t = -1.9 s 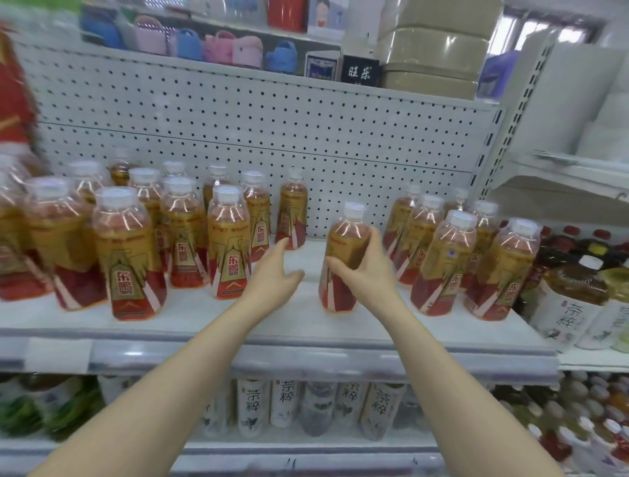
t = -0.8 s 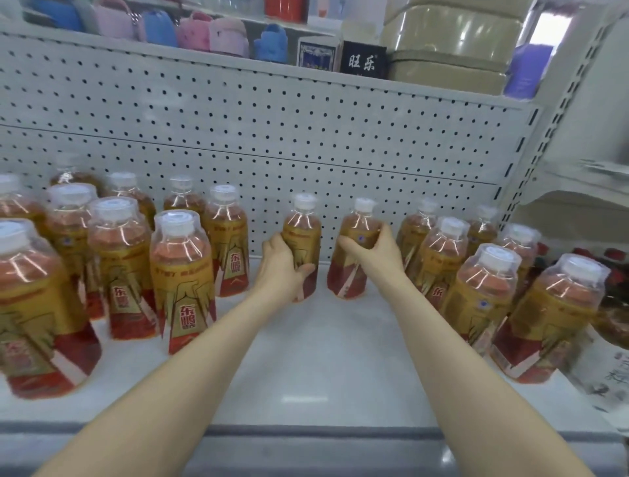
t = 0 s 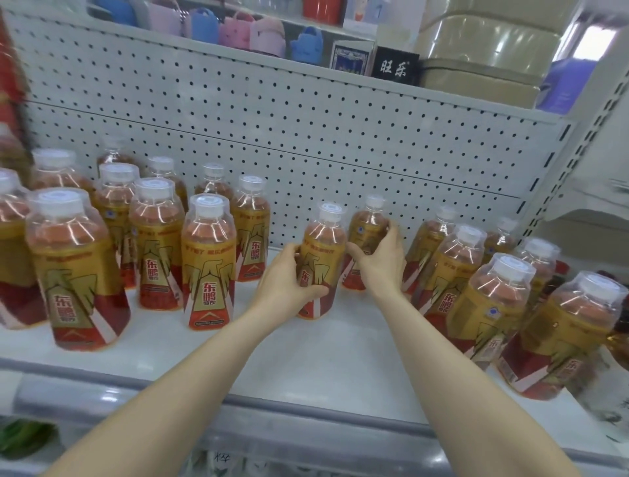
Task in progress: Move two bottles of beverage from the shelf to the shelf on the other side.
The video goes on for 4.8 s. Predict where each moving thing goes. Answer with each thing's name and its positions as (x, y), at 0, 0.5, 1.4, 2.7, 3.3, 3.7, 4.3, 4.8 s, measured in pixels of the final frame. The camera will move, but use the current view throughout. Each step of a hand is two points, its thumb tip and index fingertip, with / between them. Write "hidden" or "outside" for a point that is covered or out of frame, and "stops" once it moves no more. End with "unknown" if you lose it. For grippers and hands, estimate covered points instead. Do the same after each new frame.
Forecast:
gold and red drink bottle: (321, 261) (314, 265) (365, 272) (367, 255) stops
gold and red drink bottle: (208, 264) (208, 264) (275, 273) (381, 312) (378, 310) (380, 313) (382, 307) (382, 307)
left hand: (329, 285)/(305, 248) (284, 289)/(289, 257) (284, 304)/(255, 254) (407, 366)/(366, 296) (405, 353)/(359, 305) (406, 366)/(360, 308) (193, 341)/(181, 283) (98, 301)/(20, 234)
right hand: (347, 242)/(384, 221) (381, 236)/(398, 219) (346, 274)/(397, 241) (466, 313)/(536, 275) (468, 311)/(528, 279) (467, 317)/(531, 286) (283, 346)/(320, 302) (237, 249)/(276, 233)

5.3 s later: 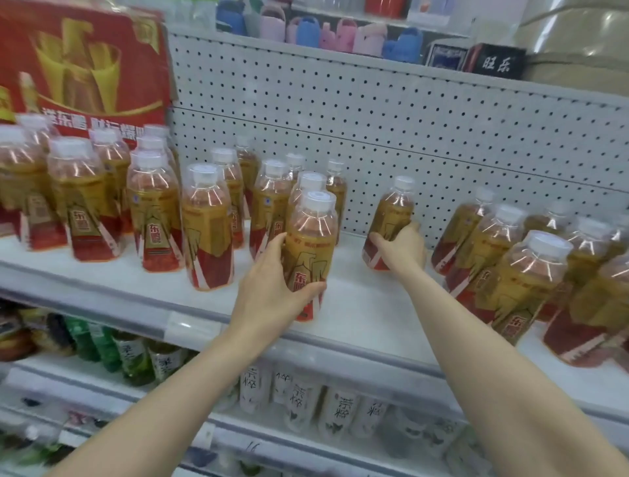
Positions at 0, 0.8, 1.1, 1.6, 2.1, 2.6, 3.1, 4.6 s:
gold and red drink bottle: (389, 224) (400, 213) (400, 213) (400, 213) (400, 213) (396, 212) stops
gold and red drink bottle: (309, 256) (350, 247) (349, 246) (401, 243) (399, 233) stops
gold and red drink bottle: (305, 199) (305, 199) (300, 219) (309, 232) (310, 230) (311, 223) (311, 232) (418, 275)
left hand: (327, 282)/(287, 229) (338, 253)/(320, 226) (320, 247)/(281, 206) (325, 250)/(295, 214) (336, 244)/(305, 201) (339, 231)/(316, 192) (331, 253)/(307, 209) (433, 312)/(395, 263)
right hand: (373, 232)/(403, 229) (409, 217)/(421, 204) (326, 243)/(382, 215) (387, 238)/(426, 215) (415, 177)/(456, 165) (407, 183)/(417, 181) (389, 213)/(438, 190) (502, 272)/(571, 232)

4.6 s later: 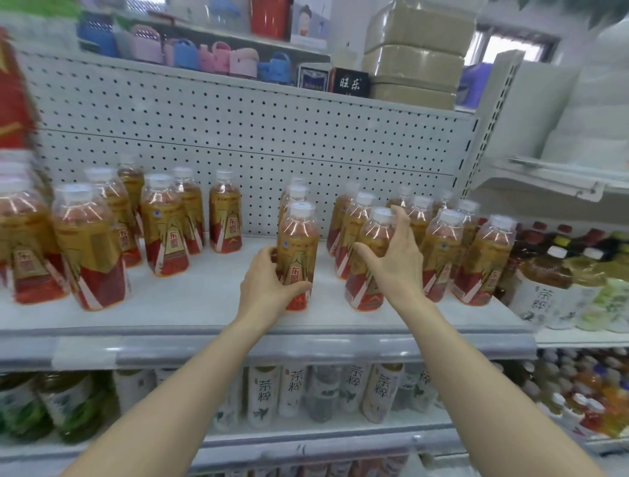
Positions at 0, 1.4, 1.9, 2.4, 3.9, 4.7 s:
gold and red drink bottle: (225, 213) (225, 213) (225, 213) (229, 211) (201, 201) (220, 205)
gold and red drink bottle: (165, 224) (165, 224) (165, 224) (165, 224) (203, 226) (196, 206)
gold and red drink bottle: (90, 248) (90, 248) (96, 239) (124, 240) (131, 243) (152, 239)
left hand: (314, 284)/(282, 251) (142, 241)/(127, 199) (115, 254)/(72, 206) (139, 253)/(100, 208) (134, 255)/(104, 215) (157, 236)/(133, 198)
right hand: (357, 241)/(394, 205) (225, 198)/(245, 175) (206, 217)/(239, 200) (213, 222)/(244, 211) (195, 227)/(235, 211) (222, 175)/(234, 167)

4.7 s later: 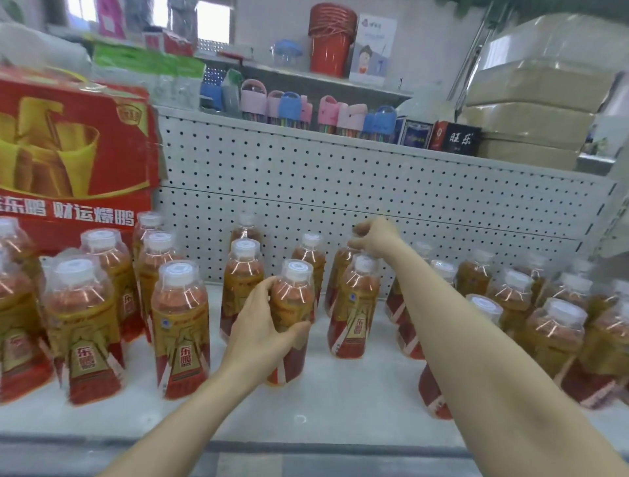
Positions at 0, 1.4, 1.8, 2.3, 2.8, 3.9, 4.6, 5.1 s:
gold and red drink bottle: (291, 320) (355, 355) (370, 351) (372, 350) (373, 354) (366, 355) stops
gold and red drink bottle: (310, 266) (310, 266) (310, 266) (310, 266) (310, 266) (305, 272) (291, 252) (291, 252)
gold and red drink bottle: (242, 285) (242, 285) (242, 285) (242, 285) (242, 285) (242, 285) (242, 285) (271, 307)
left hand: (309, 325)/(283, 279) (377, 381)/(342, 320) (394, 392)/(356, 330) (394, 393)/(352, 341) (378, 390)/(342, 333) (201, 338)/(167, 284) stops
right hand: (349, 242)/(356, 230) (450, 315)/(471, 285) (449, 321)/(470, 288) (450, 332)/(470, 293) (452, 322)/(472, 294) (286, 294)/(325, 281) (239, 286)/(268, 269) (250, 321)/(296, 301)

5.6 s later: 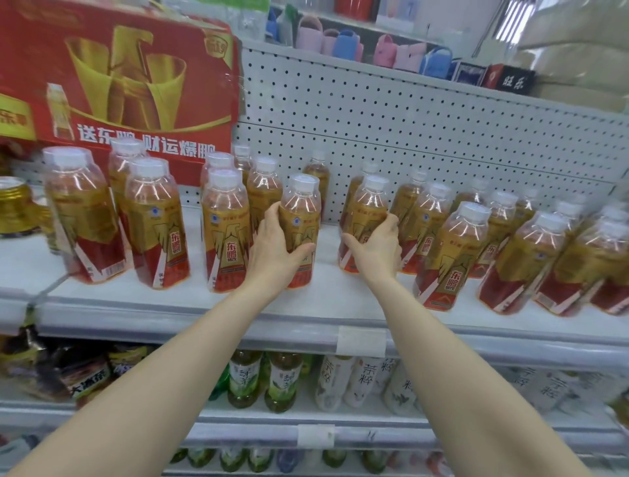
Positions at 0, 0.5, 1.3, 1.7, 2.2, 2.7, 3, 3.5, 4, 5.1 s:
gold and red drink bottle: (364, 224) (363, 211) stops
gold and red drink bottle: (299, 230) (319, 237) (376, 247) (378, 252) (381, 244) stops
gold and red drink bottle: (316, 179) (316, 179) (316, 179) (316, 179) (316, 179) (316, 179) (312, 188) (315, 190) (313, 200) (313, 173)
gold and red drink bottle: (226, 231) (226, 231) (226, 231) (226, 231) (226, 231) (228, 228) (235, 223) (238, 220) (235, 222) (232, 222)
gold and red drink bottle: (263, 195) (263, 195) (263, 195) (263, 195) (263, 195) (263, 195) (263, 195) (263, 195) (263, 195) (270, 207)
left hand: (314, 243)/(281, 201) (336, 250)/(307, 210) (389, 270)/(361, 233) (390, 273)/(364, 235) (327, 248)/(319, 208) (242, 237)/(207, 189) (249, 232)/(216, 188) (251, 233)/(214, 187) (250, 232)/(214, 186) (245, 231)/(209, 187)
right hand: (346, 232)/(385, 217) (443, 207)/(461, 174) (451, 221)/(474, 199) (451, 219)/(472, 197) (429, 183)/(444, 166) (301, 202)/(315, 181) (299, 200)/(326, 187) (302, 196)/(333, 190) (297, 209)/(323, 206) (258, 207)/(279, 190)

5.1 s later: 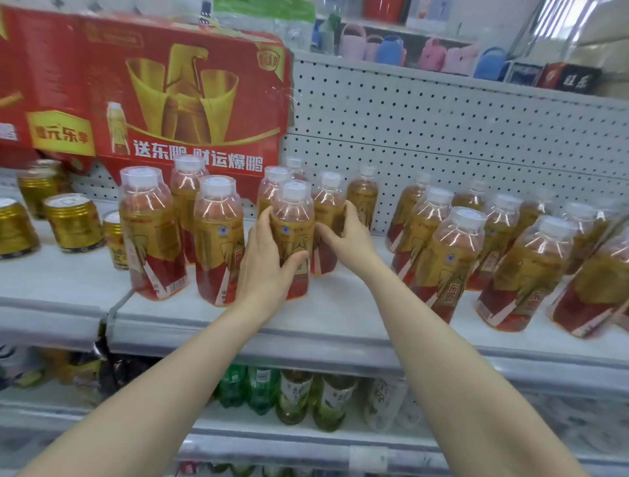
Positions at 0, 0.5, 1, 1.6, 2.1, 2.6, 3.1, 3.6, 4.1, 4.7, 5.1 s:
gold and red drink bottle: (292, 239) (294, 239) (293, 239) (303, 245) (353, 262) (363, 260) stops
gold and red drink bottle: (327, 222) (353, 231) (356, 228) (359, 203) (359, 203) (359, 203) (359, 203) (359, 203) (359, 203) (359, 203) (361, 198)
left hand: (306, 248)/(270, 203) (307, 248)/(270, 204) (307, 249)/(270, 203) (314, 255)/(280, 206) (365, 276)/(341, 223) (390, 249)/(356, 196) (393, 240)/(377, 203) (385, 275)/(358, 228) (384, 277)/(351, 233) (362, 180)/(349, 157) (372, 196)/(363, 175)
right hand: (315, 222)/(333, 203) (338, 224)/(383, 190) (347, 220)/(381, 192) (368, 207)/(384, 175) (437, 246)/(476, 208) (451, 192)/(465, 170) (431, 203)/(454, 201) (443, 237)/(477, 203) (444, 240)/(471, 206) (446, 216)/(460, 200) (445, 223)/(460, 204)

